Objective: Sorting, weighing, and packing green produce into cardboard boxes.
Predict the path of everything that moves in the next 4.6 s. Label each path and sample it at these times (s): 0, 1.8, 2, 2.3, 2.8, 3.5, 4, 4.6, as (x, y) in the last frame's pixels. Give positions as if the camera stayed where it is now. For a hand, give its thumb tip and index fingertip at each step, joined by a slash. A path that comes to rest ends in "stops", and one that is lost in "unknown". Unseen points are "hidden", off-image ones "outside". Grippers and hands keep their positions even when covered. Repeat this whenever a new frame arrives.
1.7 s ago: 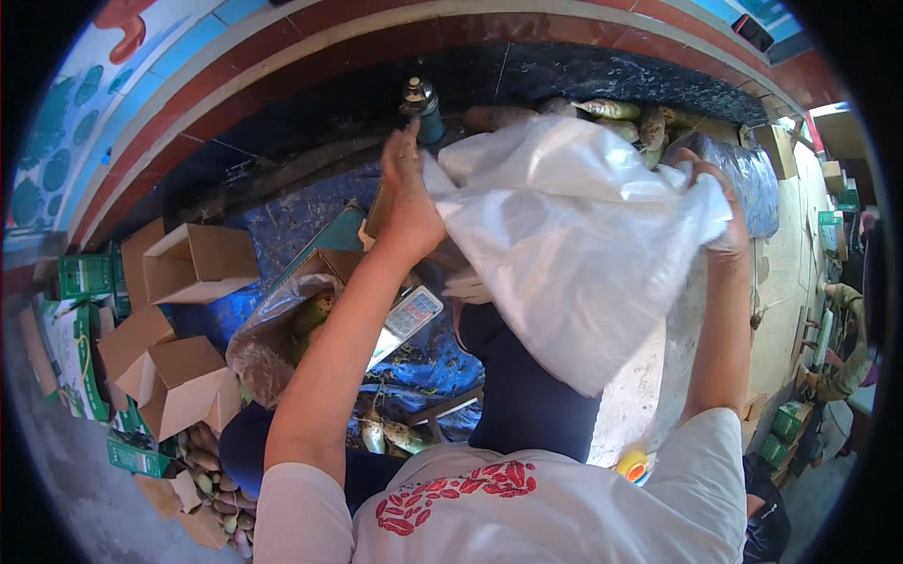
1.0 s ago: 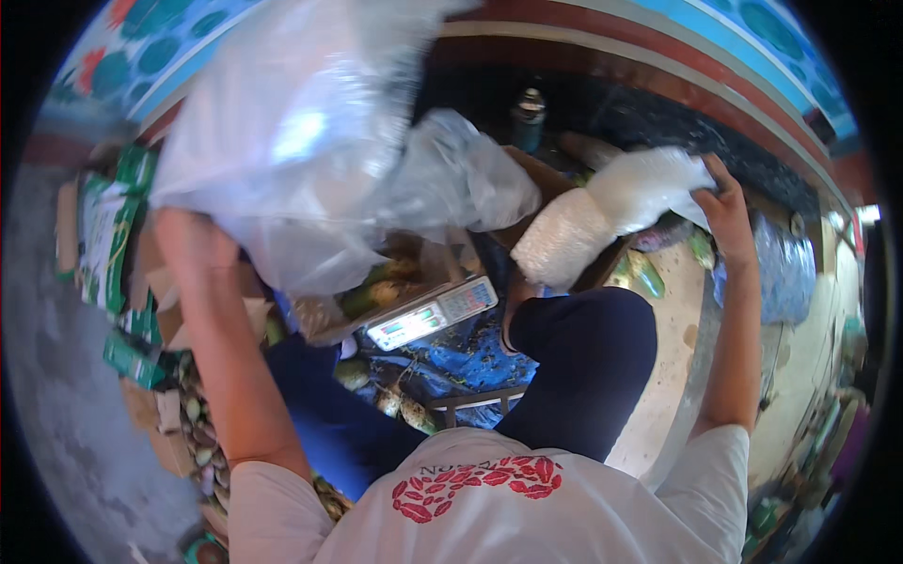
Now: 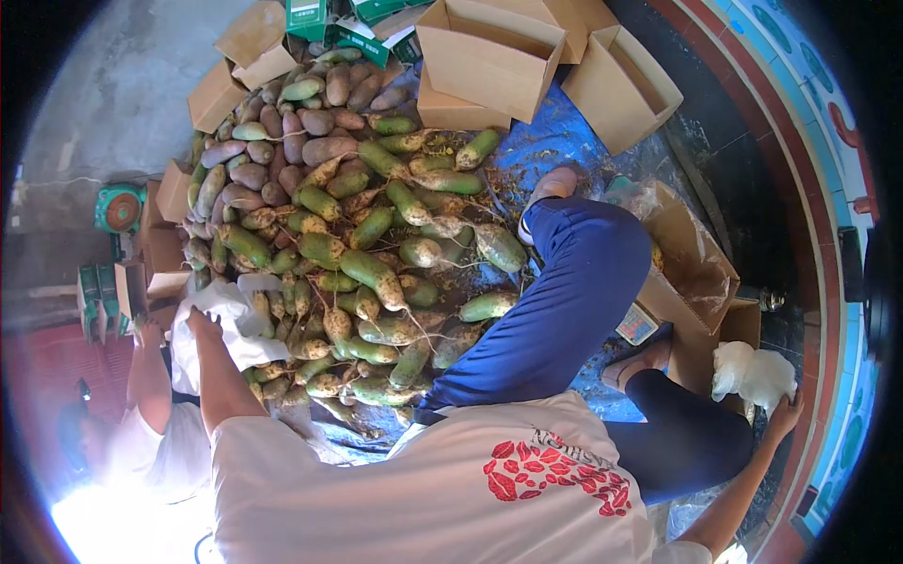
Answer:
bunch of translucent plastic bags: (229, 327) (252, 310) (234, 236) (647, 125) (737, 358) (722, 351) (715, 357) (735, 354)
folded bundle of white plastic bags: (752, 375) (730, 374) (730, 374) hidden hidden hidden hidden hidden
left hand: (172, 310)/(176, 307) (241, 313)/(237, 314) (214, 257)/(204, 256) (622, 103)/(608, 37) (749, 313)/(753, 302) (524, 153)/(528, 151) (438, 197)/(446, 189) (427, 217)/(432, 218)
right hand: (779, 389)/(790, 379) (785, 362)/(787, 355) (798, 326)/(803, 315) (685, 123)/(797, 91) (774, 385)/(776, 375) (698, 352)/(706, 339) (731, 361)/(728, 357) (713, 374)/(714, 375)

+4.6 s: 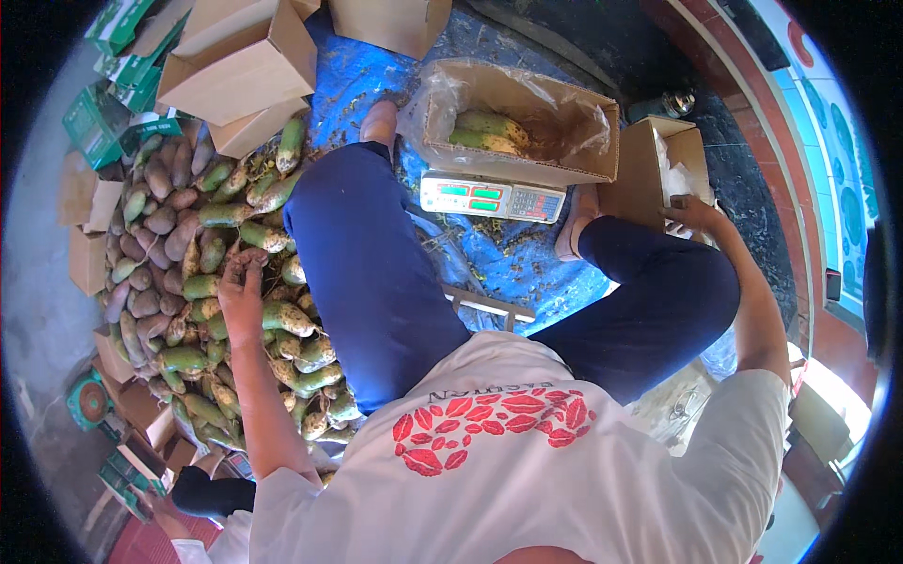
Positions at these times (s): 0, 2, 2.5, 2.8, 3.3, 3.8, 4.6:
small open cardboard box: (660, 176) (601, 276) (577, 298) stops
small green radish: hidden hidden (321, 371) (343, 409) (362, 398) (316, 368) (279, 333)
left hand: (257, 260)/(263, 256) (289, 350)/(283, 346) (299, 368)/(299, 371) (373, 406)/(355, 399) (358, 395)/(356, 413) (337, 357)/(306, 369) (354, 367)/(350, 359)
right hand: (663, 214)/(666, 212) (636, 348)/(639, 340) (376, 138)/(384, 127) (763, 269)/(774, 254) (791, 207)/(800, 198) (775, 216)/(783, 202) (744, 209)/(748, 193)

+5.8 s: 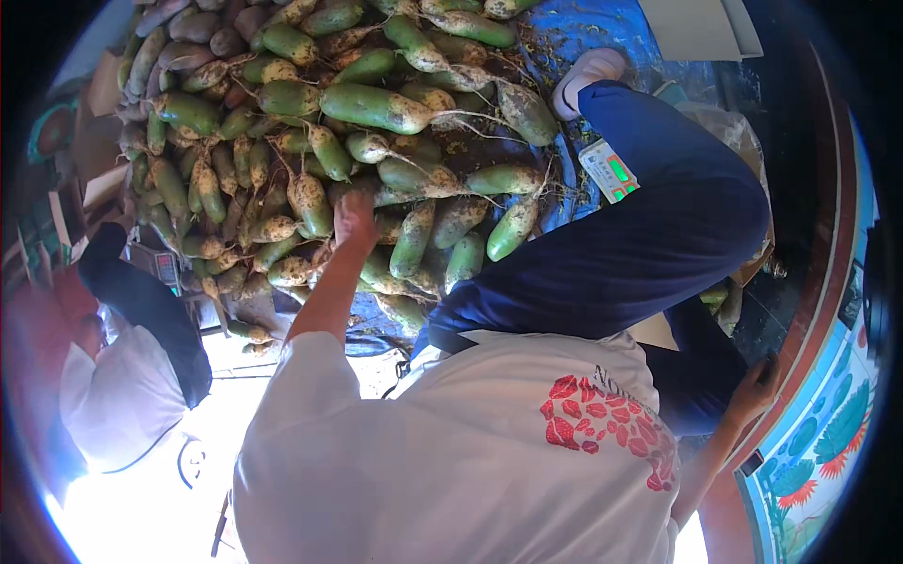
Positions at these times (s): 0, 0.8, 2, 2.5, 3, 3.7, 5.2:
large green radish: hidden (369, 225) (412, 26) outside outside (400, 16) (524, 2)
left hand: (376, 219)/(373, 198) (388, 240)/(393, 214) outside outside outside (362, 15)/(424, 6) outside
right hand: (766, 356)/(773, 349) (759, 351)/(767, 341) (634, 136)/(670, 48) (659, 39)/(622, 9) (502, 45)/(546, 4) (406, 134)/(459, 60) (621, 51)/outside

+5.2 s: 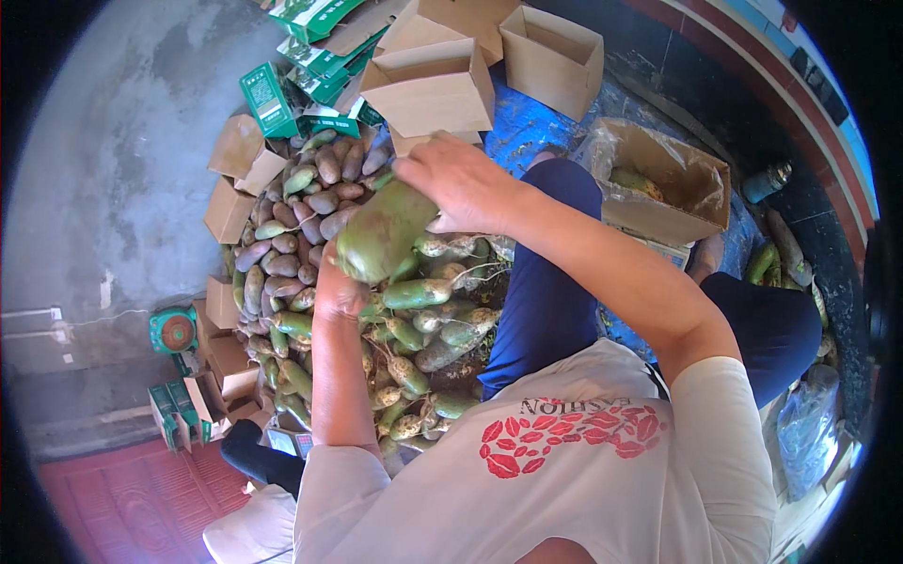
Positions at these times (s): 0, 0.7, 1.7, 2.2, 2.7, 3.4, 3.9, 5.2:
large green radish: (385, 230) (439, 142) (642, 172) (648, 174) stops
left hand: (364, 229)/(375, 212) (379, 187)/(376, 182) (424, 200)/(418, 189) (415, 227)/(409, 224) (396, 253)/(393, 262) (375, 230)/(358, 236) (553, 118)/(540, 117) (564, 104)/(562, 102)
right hand: (435, 211)/(411, 174) (492, 157)/(483, 109) (661, 206)/(660, 184) (669, 188)/(663, 182) (749, 263)/(749, 271) (698, 306)/(701, 291) (689, 201)/(689, 198) (733, 202)/(740, 197)

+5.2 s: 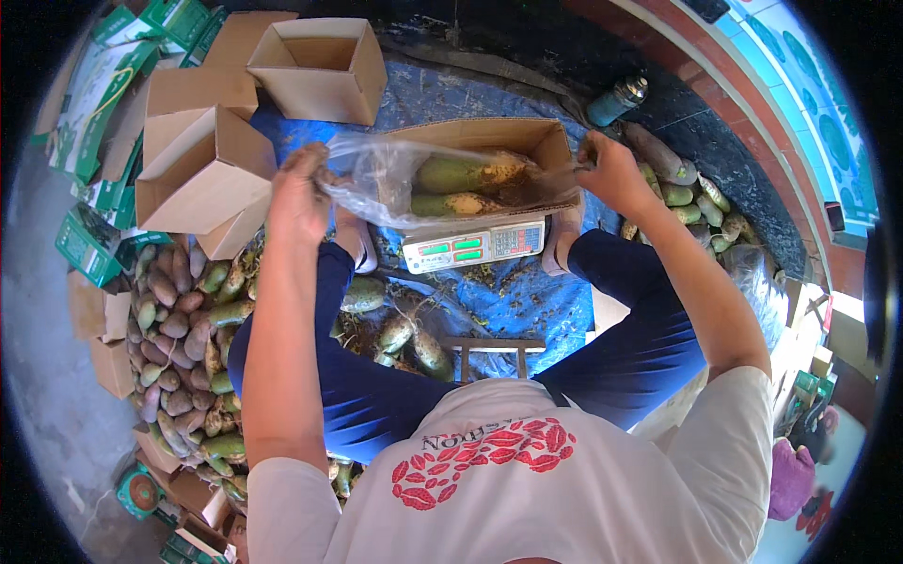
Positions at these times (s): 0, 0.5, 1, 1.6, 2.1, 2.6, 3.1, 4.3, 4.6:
large green radish: (468, 173) (468, 173) (468, 173) (468, 173) (490, 173) (486, 172) (490, 171) (493, 161) (495, 161)
clear plastic liner bag: (444, 179) (449, 171) (443, 177) (474, 171) (467, 168) (483, 161) (455, 170) (492, 151) (495, 155)
left hand: (323, 152)/(321, 148) (533, 176)/(528, 165) (524, 171)/(526, 168) (497, 182)/(501, 175) (467, 177)/(478, 164) (456, 181)/(461, 174) (331, 146)/(311, 149) (419, 95)/(413, 90) (440, 112)/(430, 97)
right hand: (582, 165)/(590, 154) (583, 163)/(588, 166) (566, 204)/(566, 206) (609, 170)/(602, 175) (609, 145)/(601, 148) (595, 136)/(590, 138) (592, 130)/(586, 131) (585, 91)/(570, 83) (571, 105)/(557, 100)

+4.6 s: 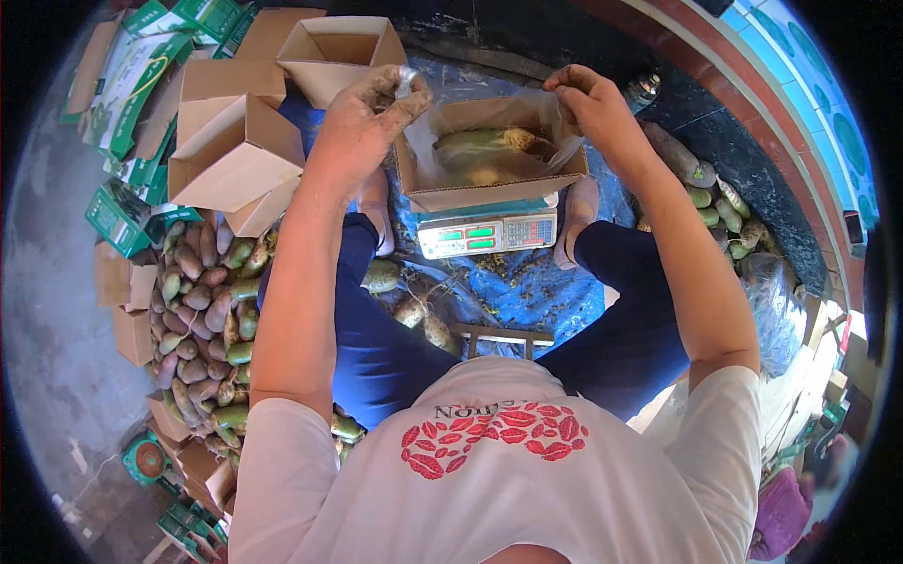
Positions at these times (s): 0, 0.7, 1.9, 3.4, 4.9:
left hand: (429, 101)/(424, 89) (309, 75)/(311, 67) (488, 117)/(492, 115) (497, 153)/(494, 147) (508, 148)/(507, 144)
right hand: (562, 95)/(550, 91) (632, 57)/(641, 53) (523, 154)/(515, 136) (505, 137)/(500, 143) (524, 115)/(516, 116)

